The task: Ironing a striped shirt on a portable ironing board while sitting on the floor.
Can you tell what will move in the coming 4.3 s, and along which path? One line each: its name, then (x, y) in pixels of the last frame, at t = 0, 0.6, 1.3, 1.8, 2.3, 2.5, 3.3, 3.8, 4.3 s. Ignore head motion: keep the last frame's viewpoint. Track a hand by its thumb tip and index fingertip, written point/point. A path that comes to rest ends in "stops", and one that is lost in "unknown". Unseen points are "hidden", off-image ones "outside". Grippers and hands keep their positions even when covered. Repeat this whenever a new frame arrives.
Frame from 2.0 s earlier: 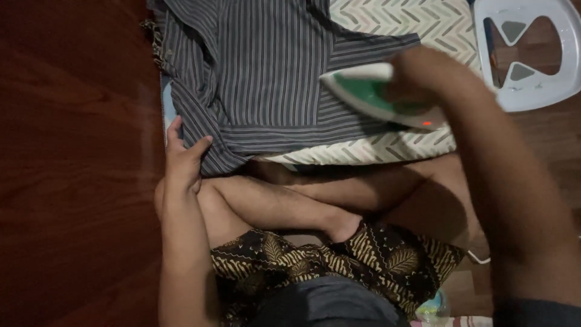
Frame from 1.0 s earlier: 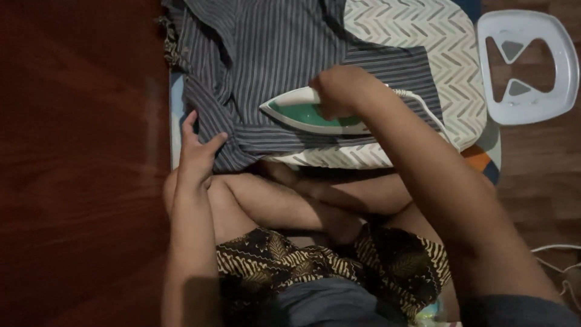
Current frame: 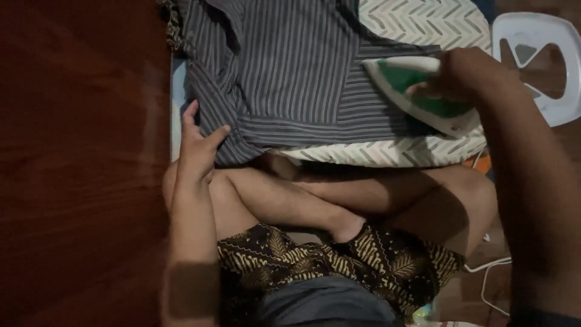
green and white iron: (423, 93) (427, 102) (317, 125) (364, 126) (328, 128) (312, 122) (437, 86) (405, 110) (448, 71)
left hand: (225, 124)/(196, 102) (227, 126)/(196, 98) (228, 136)/(185, 103) (224, 137)/(192, 107) (233, 130)/(195, 108) (234, 130)/(194, 109) (225, 130)/(193, 105) stops
right hand: (410, 96)/(439, 76) (417, 89)/(452, 94) (304, 132)/(327, 115) (350, 139)/(369, 119) (315, 137)/(333, 118) (295, 122)/(315, 107) (423, 58)/(461, 59) (396, 119)/(422, 106) (437, 53)/(473, 55)

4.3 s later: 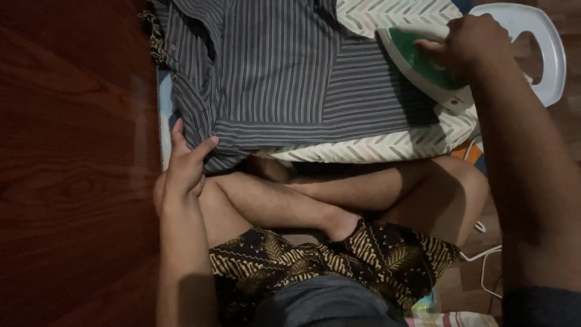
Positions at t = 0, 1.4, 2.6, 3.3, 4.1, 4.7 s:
green and white iron: (428, 64) (435, 90) (333, 104) (419, 92) (368, 96) (424, 81)
left hand: (213, 137)/(179, 120) (214, 136)/(178, 118) (213, 133)/(179, 116) (212, 134)/(178, 115) (215, 134)/(181, 121) (275, 116)/(269, 84)
right hand: (416, 47)/(452, 46) (425, 77)/(463, 78) (321, 111)/(349, 90) (414, 96)/(431, 74) (341, 86)/(376, 89) (406, 61)/(438, 59)

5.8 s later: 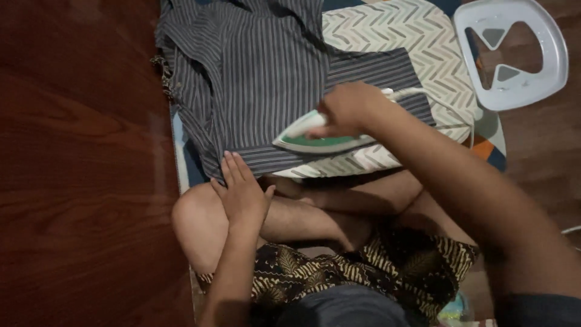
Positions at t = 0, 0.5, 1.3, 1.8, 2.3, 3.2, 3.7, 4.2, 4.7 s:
green and white iron: (329, 132) (379, 99) (338, 130) (416, 81) (403, 104) (419, 69) (422, 89) (407, 91) (408, 80)
left hand: (274, 188)/(234, 154) (209, 167)/(184, 158) (209, 152)/(213, 150) (210, 161)/(206, 155) (207, 163)/(203, 150) (210, 162)/(204, 145) (210, 162)/(211, 149) (218, 161)/(219, 148) (214, 161)/(217, 149)
right hand: (305, 133)/(331, 121) (359, 85)/(399, 86) (315, 131)/(344, 121) (394, 53)/(429, 57) (381, 99)/(414, 92) (398, 47)/(436, 57) (402, 73)/(443, 77) (393, 86)/(438, 82) (388, 59)/(428, 63)

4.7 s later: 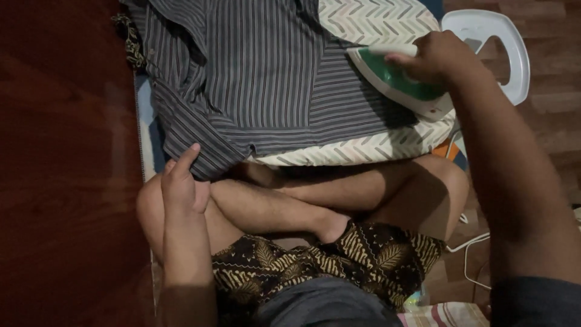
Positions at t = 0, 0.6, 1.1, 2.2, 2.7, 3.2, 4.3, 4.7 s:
green and white iron: (401, 79) (385, 89) (389, 76) (310, 125) (353, 117) (398, 84) (371, 85) (413, 80)
left hand: (196, 145)/(198, 132) (198, 144)/(195, 129) (194, 144)/(192, 131) (208, 171)/(200, 168) (208, 175)/(209, 175) (212, 177)/(203, 187) (221, 168)/(207, 181) (222, 168)/(199, 175)
right hand: (386, 55)/(422, 64) (373, 82)/(413, 81) (375, 70)/(401, 60) (289, 134)/(326, 119) (345, 126)/(376, 111) (381, 58)/(421, 68) (349, 74)/(387, 76) (402, 54)/(430, 50)

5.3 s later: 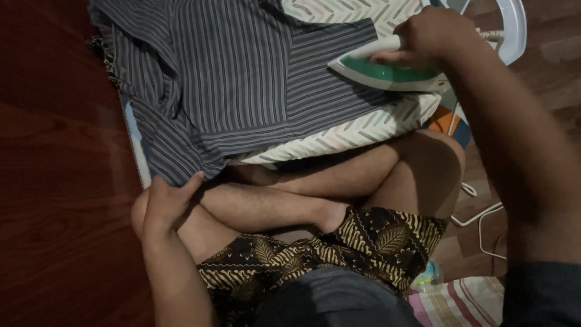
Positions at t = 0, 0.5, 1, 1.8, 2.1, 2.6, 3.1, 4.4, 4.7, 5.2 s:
green and white iron: (390, 66) (385, 67) (379, 67) (373, 59) (369, 72) (369, 64) (358, 83) (345, 81) (330, 96) (328, 81)
left hand: (202, 171)/(192, 166) (204, 171)/(200, 169) (206, 172)/(203, 181) (207, 171)/(205, 176) (207, 172)/(204, 178) (207, 172)/(204, 183) (207, 172)/(204, 182) (208, 171)/(191, 171) (195, 177)/(191, 181) (184, 179)/(177, 184)
right hand: (374, 64)/(414, 53) (368, 61)/(403, 51) (362, 63)/(398, 49) (353, 42)/(387, 37) (353, 67)/(390, 53) (347, 41)/(385, 42) (343, 87)/(381, 67) (335, 82)/(353, 66) (323, 103)/(348, 83) (309, 74)/(352, 66)

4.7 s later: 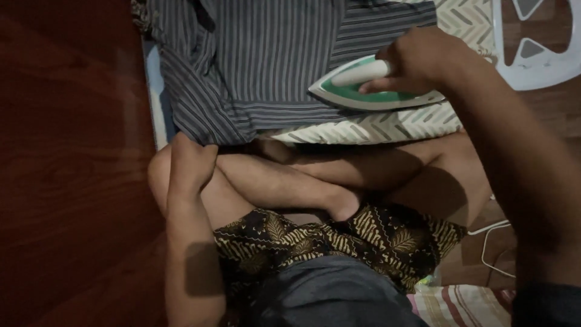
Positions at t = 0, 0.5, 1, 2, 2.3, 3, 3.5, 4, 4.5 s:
green and white iron: (374, 84) (376, 69) (359, 75) (337, 83) (326, 102) (321, 105) (346, 130) (552, 40) (558, 24)
gray striped shirt: (274, 56) (270, 56) (268, 54) (263, 58) (266, 58) (264, 56) (277, 50) (275, 45) (277, 37)
left hand: (217, 147)/(212, 150) (205, 146)/(199, 151) (218, 152)/(207, 117) (213, 147)/(201, 150) (214, 147)/(201, 139) (215, 143)/(205, 122) (225, 142)/(214, 116) (203, 127)/(198, 107) (208, 124)/(198, 99)
right hand: (366, 92)/(395, 74) (358, 57)/(404, 56) (339, 63)/(378, 56) (317, 81)/(351, 67) (313, 114)/(341, 92) (310, 118)/(329, 94) (337, 143)/(355, 119) (542, 26)/outside outside

